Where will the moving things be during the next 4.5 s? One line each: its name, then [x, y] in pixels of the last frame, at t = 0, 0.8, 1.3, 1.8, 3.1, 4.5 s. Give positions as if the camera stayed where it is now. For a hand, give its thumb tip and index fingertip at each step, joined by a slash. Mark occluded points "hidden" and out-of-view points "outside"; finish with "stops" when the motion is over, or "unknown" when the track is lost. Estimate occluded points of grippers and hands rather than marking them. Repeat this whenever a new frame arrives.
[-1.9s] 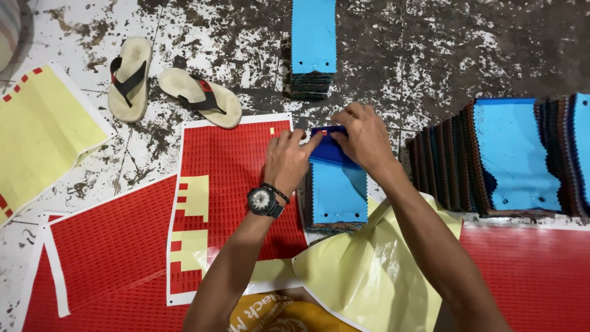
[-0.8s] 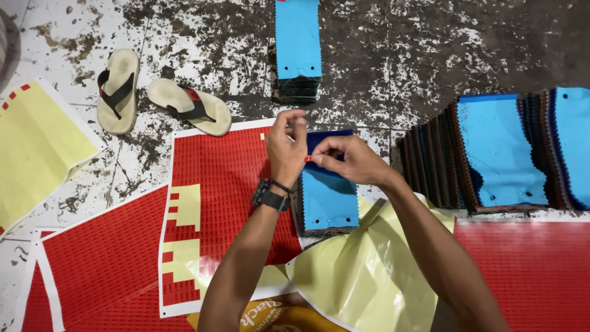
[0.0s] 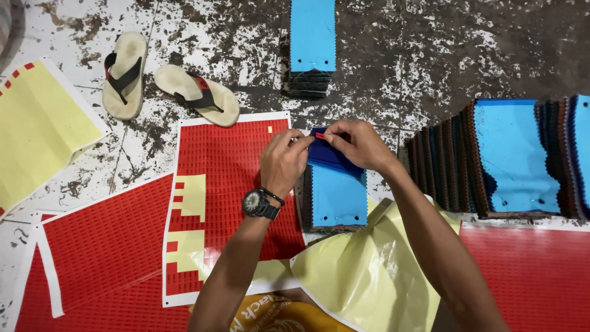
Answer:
stack of fabric swatches: [336, 182] [335, 181] [335, 181] [335, 182] [336, 186] [359, 187]
yellow backing sheet with a strip of red stickers: [376, 269] [376, 269] [376, 269] [376, 269] [376, 269] [385, 258]
left hand: [300, 144]/[312, 140] [302, 139]/[316, 135] [293, 142]/[312, 126] [301, 145]/[321, 138] [317, 156]/[322, 140] [426, 327]/[447, 321]
right hand: [328, 138]/[324, 138] [336, 135]/[335, 121] [338, 151]/[341, 152] [343, 162]/[325, 139] [326, 257]/[329, 233] [427, 323]/[432, 322]

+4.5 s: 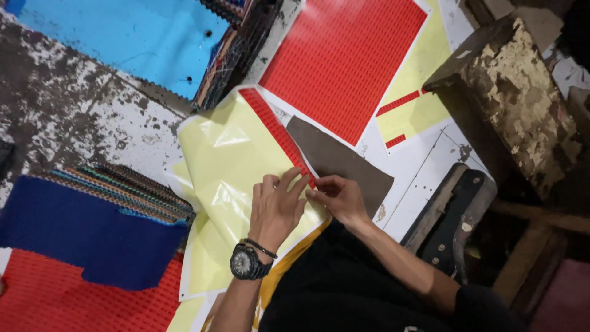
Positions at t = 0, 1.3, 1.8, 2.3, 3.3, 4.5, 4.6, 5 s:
left hand: [302, 202]/[307, 181] [307, 199]/[309, 184] [312, 199]/[314, 187] [311, 194]/[308, 180] [307, 199]/[299, 171] [307, 203]/[283, 165] [305, 203]/[278, 166] [298, 196]/[290, 163]
right hand: [306, 191]/[313, 180] [317, 198]/[327, 185] [326, 186]/[328, 188] [314, 194]/[319, 186] [335, 174]/[333, 176] [316, 191]/[313, 187] [314, 194]/[310, 188] [307, 186]/[310, 178]

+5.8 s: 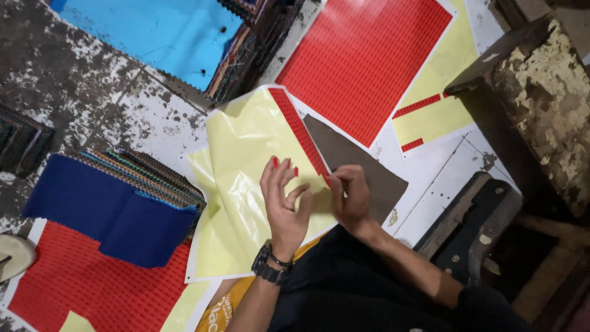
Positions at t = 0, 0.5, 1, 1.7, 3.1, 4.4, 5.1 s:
yellow backing sheet with a strip of red stickers: [263, 170] [263, 170] [264, 169] [263, 167] [260, 173] [233, 217] [233, 217]
small red sticker: hidden hidden hidden hidden hidden [21, 246] [36, 209]
left hand: [309, 194]/[286, 162] [301, 187]/[275, 161] [296, 189]/[298, 162] [276, 174]/[255, 156] [252, 172]/[230, 156] outside [47, 236]/[44, 224]
right hand: [332, 178]/[334, 177] [322, 176]/[326, 167] [319, 173]/[320, 173] [303, 201]/[306, 199] [309, 171]/[309, 173] [26, 240]/[29, 240] [41, 204]/[41, 203]

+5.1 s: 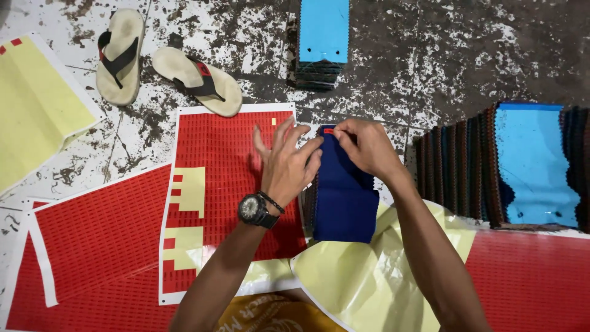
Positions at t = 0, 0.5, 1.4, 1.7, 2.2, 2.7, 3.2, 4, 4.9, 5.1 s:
small red sticker: hidden hidden hidden hidden hidden hidden hidden [310, 140] [328, 130] [329, 131]
left hand: [316, 150]/[321, 142] [315, 143]/[323, 135] [313, 146]/[325, 120] [317, 153]/[333, 126] [299, 144]/[313, 137] [301, 141]/[321, 137] [305, 143]/[322, 134] [295, 144]/[306, 120] [304, 144]/[319, 139] [307, 145]/[324, 136]
right hand: [336, 134]/[333, 131] [341, 132]/[338, 118] [334, 148]/[332, 142] [332, 146]/[330, 143] [338, 140]/[335, 136] [335, 139]/[333, 135] [341, 134]/[341, 127] [340, 166]/[338, 158] [336, 137]/[334, 137] [333, 138]/[333, 137]

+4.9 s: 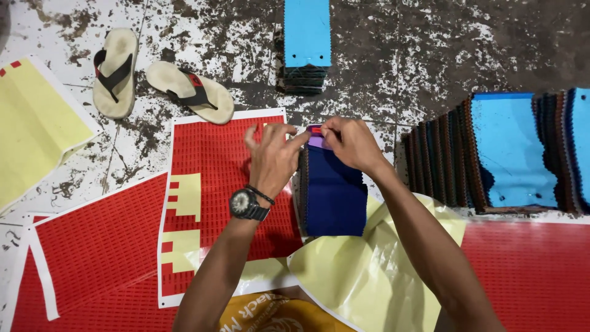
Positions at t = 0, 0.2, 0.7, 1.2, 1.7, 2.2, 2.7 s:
small red sticker: hidden hidden hidden [299, 147] [320, 151] [318, 130] [316, 129]
left hand: [292, 144]/[306, 139] [296, 144]/[311, 136] [285, 143]/[301, 121] [286, 138]/[295, 114] [309, 138]/[330, 116] [288, 141]/[303, 134] [297, 140]/[312, 134]
right hand: [323, 136]/[321, 136] [320, 137]/[320, 136] [330, 126]/[337, 132] [329, 154]/[329, 144] [329, 151]/[326, 152] [327, 133]/[323, 133] [323, 133]/[320, 132]

